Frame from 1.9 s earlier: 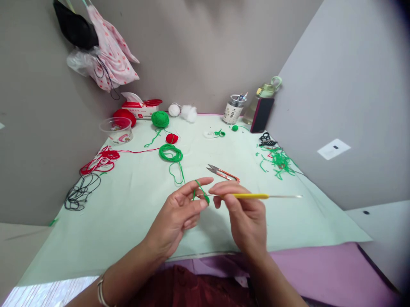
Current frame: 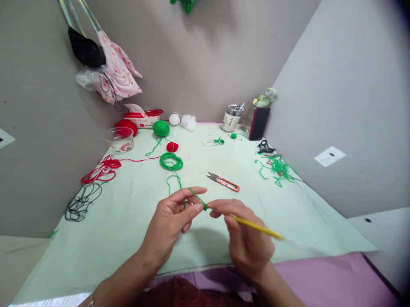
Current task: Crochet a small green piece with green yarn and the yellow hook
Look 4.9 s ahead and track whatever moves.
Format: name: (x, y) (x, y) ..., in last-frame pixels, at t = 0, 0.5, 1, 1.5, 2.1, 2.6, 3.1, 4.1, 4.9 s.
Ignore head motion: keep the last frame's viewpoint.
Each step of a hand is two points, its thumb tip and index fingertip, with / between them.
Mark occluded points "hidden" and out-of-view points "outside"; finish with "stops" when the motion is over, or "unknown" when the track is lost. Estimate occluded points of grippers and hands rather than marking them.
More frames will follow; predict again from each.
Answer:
yellow-handled crochet hook: (259, 228) (257, 208) (263, 207) (246, 208) (252, 205) (255, 207) (255, 212) (246, 211) (252, 202)
left hand: (207, 201)/(206, 190) (211, 205)/(209, 188) (208, 202)/(207, 189) (211, 209)/(211, 196) (208, 203)/(205, 193) (207, 204)/(201, 202) (210, 206)/(201, 207) (212, 209)/(202, 183) (210, 202)/(203, 180)
right hand: (224, 213)/(210, 208) (228, 207)/(214, 208) (228, 203)/(218, 201) (220, 202)/(211, 202) (228, 199)/(218, 198) (229, 202)/(219, 203) (228, 206)/(216, 207) (223, 205)/(213, 205) (231, 198)/(220, 203)

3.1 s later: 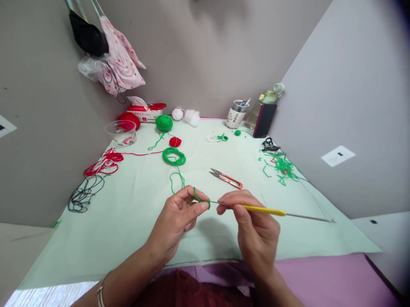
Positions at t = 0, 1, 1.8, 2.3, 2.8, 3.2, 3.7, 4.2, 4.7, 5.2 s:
yellow-handled crochet hook: (264, 210) (254, 208) (261, 199) (256, 210) (265, 211) (264, 202) (250, 207) (262, 208) (258, 211) (247, 210)
small green crochet piece with yarn: (207, 203) (210, 204) (215, 204) (221, 210) (223, 208) (211, 209) (207, 206) (201, 197) (203, 206) (207, 206)
left hand: (216, 202)/(206, 202) (218, 205)/(207, 179) (216, 198)/(208, 175) (223, 206)/(210, 176) (230, 205)/(212, 178) (216, 201)/(208, 180) (213, 201)/(208, 182) (208, 198)/(209, 186) (208, 200)/(207, 184) (211, 202)/(210, 186)
right hand: (235, 202)/(223, 203) (229, 201)/(219, 201) (238, 195)/(226, 199) (226, 203)/(218, 205) (235, 206)/(225, 207) (235, 202)/(222, 204) (224, 200)/(213, 205) (225, 202)/(215, 199) (225, 206)/(210, 204) (219, 200)/(209, 202)

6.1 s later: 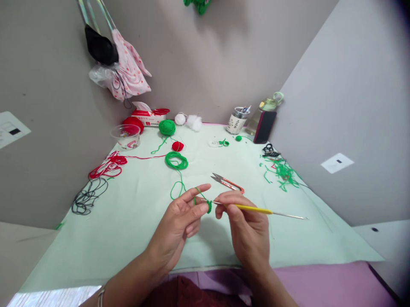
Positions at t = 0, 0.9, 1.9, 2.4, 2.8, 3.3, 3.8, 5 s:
yellow-handled crochet hook: (255, 210) (245, 197) (258, 228) (262, 216) (266, 219) (252, 214) (257, 222) (251, 211)
left hand: (215, 204)/(212, 187) (210, 199)/(211, 192) (217, 212)/(213, 191) (208, 205)/(207, 187) (211, 206)/(211, 190) (204, 199)/(206, 188) (214, 207)/(211, 187) (215, 206)/(211, 185)
right hand: (228, 203)/(220, 202) (230, 195)/(222, 197) (225, 211)/(215, 211) (231, 210)/(218, 209) (231, 211)/(220, 208) (224, 204)/(214, 205) (227, 208)/(218, 208) (222, 204)/(214, 204)

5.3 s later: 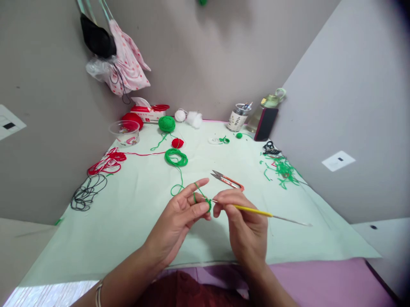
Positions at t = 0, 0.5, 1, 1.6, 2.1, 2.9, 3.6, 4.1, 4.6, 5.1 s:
yellow-handled crochet hook: (254, 211) (248, 206) (257, 204) (248, 235) (251, 211) (249, 207) (254, 222) (224, 241) (252, 198) (263, 208)
right hand: (226, 202)/(217, 202) (224, 199)/(215, 201) (233, 201)/(220, 203) (221, 215)/(210, 209) (224, 203)/(213, 205) (226, 200)/(217, 201) (223, 208)/(213, 205) (214, 209)/(204, 203) (232, 198)/(220, 200) (230, 204)/(218, 202)

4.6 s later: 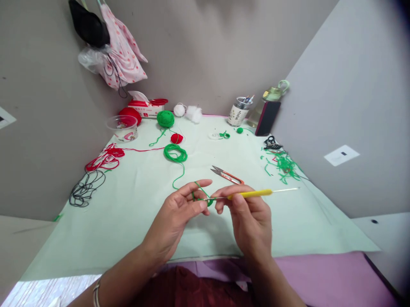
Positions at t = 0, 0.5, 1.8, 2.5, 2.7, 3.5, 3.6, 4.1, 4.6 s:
yellow-handled crochet hook: (252, 194) (264, 203) (250, 199) (255, 219) (253, 229) (252, 224) (251, 224) (225, 247) (255, 208)
small green crochet piece with yarn: (209, 201) (206, 199) (207, 194) (201, 196) (201, 196) (201, 197) (201, 197) (209, 202) (205, 197)
left hand: (212, 199)/(212, 182) (210, 196)/(210, 182) (208, 192)/(206, 177) (203, 198)/(205, 185) (200, 198)/(207, 191) (198, 198)/(206, 192) (199, 199)/(206, 189) (213, 200)/(207, 178) (214, 200)/(210, 179)
right hand: (231, 193)/(219, 195) (230, 200)/(217, 198) (225, 193)/(216, 192) (223, 207)/(212, 204) (218, 211)/(208, 208) (219, 208)/(208, 206) (219, 208)/(207, 207) (211, 210)/(201, 205) (225, 200)/(215, 200)

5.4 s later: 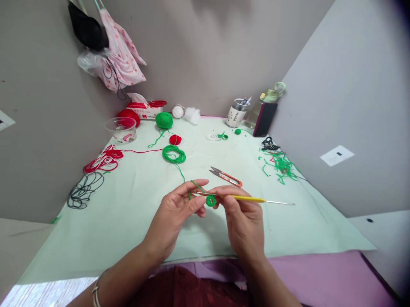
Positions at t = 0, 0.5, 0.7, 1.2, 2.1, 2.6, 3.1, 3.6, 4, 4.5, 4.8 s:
yellow-handled crochet hook: (247, 199) (245, 198) (243, 196) (239, 190) (240, 190) (243, 190) (245, 201) (249, 216) (262, 201) (255, 202) (249, 201)
small green crochet piece with yarn: (211, 200) (215, 201) (216, 201) (219, 199) (219, 199) (216, 200) (210, 202) (209, 204) (203, 195) (210, 201) (210, 202)
left hand: (210, 196)/(210, 183) (216, 204)/(213, 183) (215, 202)/(214, 186) (219, 202)/(216, 183) (219, 212)/(215, 185) (218, 207)/(213, 185) (213, 200)/(202, 172) (214, 199)/(195, 167) (213, 194)/(205, 173) (215, 195)/(211, 175) (216, 201)/(212, 179)
right hand: (224, 196)/(213, 194) (217, 195)/(216, 195) (222, 193)/(220, 192) (225, 189)/(221, 190) (229, 186)/(226, 186) (228, 187)/(224, 188) (220, 197)/(215, 195) (214, 203)/(207, 198) (228, 195)/(219, 192) (229, 194)/(222, 195) (221, 197)/(217, 196)

